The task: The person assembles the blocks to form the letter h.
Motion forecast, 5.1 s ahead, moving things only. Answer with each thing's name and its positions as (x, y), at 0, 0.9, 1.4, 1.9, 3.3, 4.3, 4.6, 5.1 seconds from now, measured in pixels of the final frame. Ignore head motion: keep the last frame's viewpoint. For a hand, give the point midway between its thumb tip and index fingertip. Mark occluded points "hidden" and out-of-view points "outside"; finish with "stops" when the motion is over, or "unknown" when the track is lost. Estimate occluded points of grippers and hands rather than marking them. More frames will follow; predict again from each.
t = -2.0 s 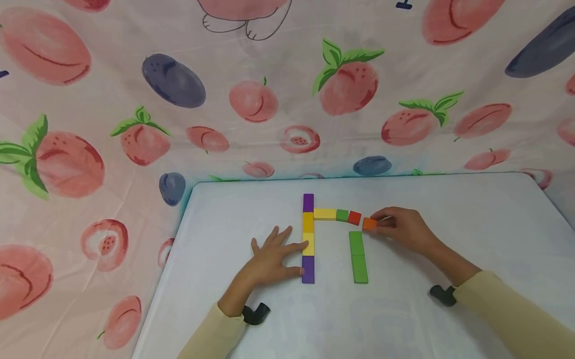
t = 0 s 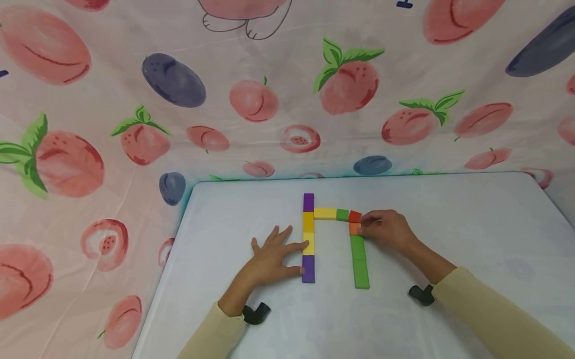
right hand: (359, 227) (364, 219) (362, 215) (362, 217) (349, 210) (360, 214) (358, 236) (357, 251)

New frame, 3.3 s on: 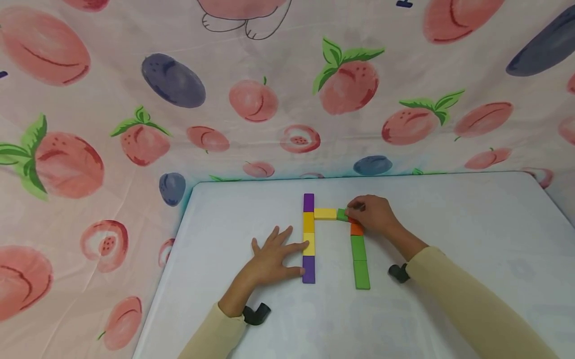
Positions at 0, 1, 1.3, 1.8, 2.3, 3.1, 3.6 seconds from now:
right hand: (349, 210) (360, 213) (358, 236) (357, 250) (360, 251) (363, 250) unknown

